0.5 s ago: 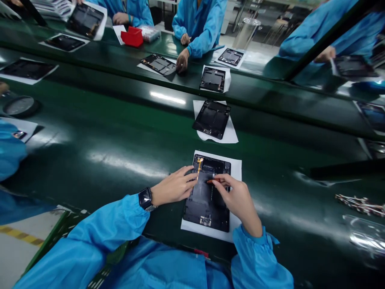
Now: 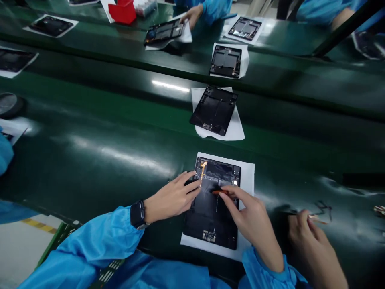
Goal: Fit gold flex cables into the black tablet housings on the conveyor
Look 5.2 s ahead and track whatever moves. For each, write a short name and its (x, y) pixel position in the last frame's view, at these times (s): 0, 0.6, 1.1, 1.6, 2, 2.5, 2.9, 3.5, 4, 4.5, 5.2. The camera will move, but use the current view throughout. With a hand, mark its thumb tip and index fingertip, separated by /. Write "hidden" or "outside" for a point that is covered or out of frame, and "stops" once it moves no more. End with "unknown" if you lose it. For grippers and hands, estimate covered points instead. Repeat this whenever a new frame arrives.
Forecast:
gold flex cable: (203, 172) (207, 146) (214, 144) (199, 173) (181, 195) (179, 194) (177, 192) (176, 191) (176, 190) (176, 188) (177, 194)
small orange pry tool: (219, 192) (222, 191) (224, 191) (214, 195) (200, 194) (212, 194) (203, 194) (198, 193) (196, 195) (194, 190) hidden
left hand: (193, 198)/(202, 191) (193, 200)/(202, 190) (193, 199)/(202, 191) (194, 198)/(203, 190) (192, 201)/(202, 179) (193, 201)/(201, 187) (194, 204)/(201, 185) (193, 202)/(200, 181) stops
right hand: (224, 194)/(221, 189) (227, 198)/(225, 189) (229, 198)/(226, 189) (217, 200)/(214, 192) (205, 197)/(202, 197) (215, 198)/(213, 192) (205, 198)/(203, 195) (199, 197)/(195, 195) (200, 199)/(196, 195) (196, 196)/(191, 193) (195, 195)/(192, 196)

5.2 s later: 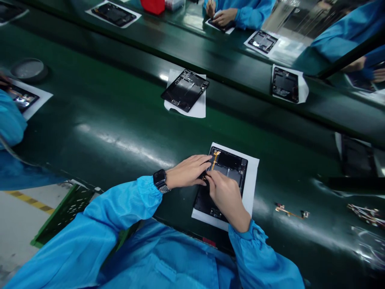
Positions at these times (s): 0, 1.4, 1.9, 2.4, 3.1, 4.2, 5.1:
black tablet housing on white sheet: (221, 185) (259, 106) outside stops
black tablet housing on white sheet: (185, 90) (185, 90) (186, 77) hidden hidden (221, 202) (230, 199)
gold flex cable: (215, 161) hidden outside stops
gold flex cable: (291, 213) hidden hidden (296, 202) (294, 200) (291, 198) (315, 231)
left hand: (205, 184)/(213, 167) (250, 86)/(249, 79) (169, 103)/(167, 97) unknown

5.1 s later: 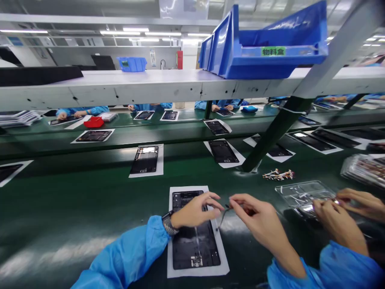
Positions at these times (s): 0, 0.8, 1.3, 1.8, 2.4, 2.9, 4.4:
gold flex cable: (223, 216) (179, 203) stops
left hand: (219, 214)/(218, 199) (176, 216)/(179, 215) (175, 217)/(179, 215) (175, 218)/(179, 217) (177, 221)/(180, 219) stops
right hand: (232, 204)/(231, 203) (179, 195)/(179, 197) (178, 197)/(180, 194) stops

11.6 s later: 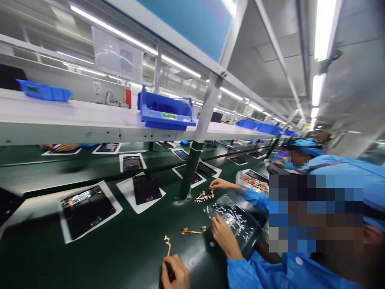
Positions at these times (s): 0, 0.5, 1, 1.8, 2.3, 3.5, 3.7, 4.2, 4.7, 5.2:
black tablet housing on white sheet: hidden hidden (120, 259) (128, 262) outside outside stops
gold flex cable: hidden (169, 247) (172, 251) (168, 263) (166, 273) (104, 288) (97, 287) outside outside outside

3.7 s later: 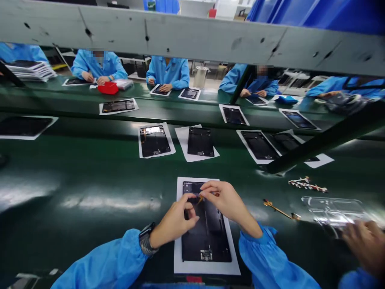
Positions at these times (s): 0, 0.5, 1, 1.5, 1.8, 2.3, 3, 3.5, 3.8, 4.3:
gold flex cable: (201, 198) (188, 194) (189, 194) (188, 197) (189, 194) (189, 197) (189, 195) (187, 197) stops
left hand: (197, 219)/(198, 199) (183, 206)/(186, 205) (186, 209)/(191, 205) (187, 210)/(190, 207) (188, 211)/(191, 209) (188, 215)/(191, 213) (192, 217)/(193, 211) (183, 218)/(187, 204) (184, 224)/(187, 198) (184, 226)/(186, 198)
right hand: (202, 193)/(201, 193) (189, 186)/(188, 187) (187, 189)/(191, 180) (188, 190)/(190, 182) (188, 187)/(192, 181) (188, 188)/(193, 180) (198, 181)/(195, 182) (196, 213)/(192, 217) (191, 215)/(187, 218) (192, 219)/(185, 218)

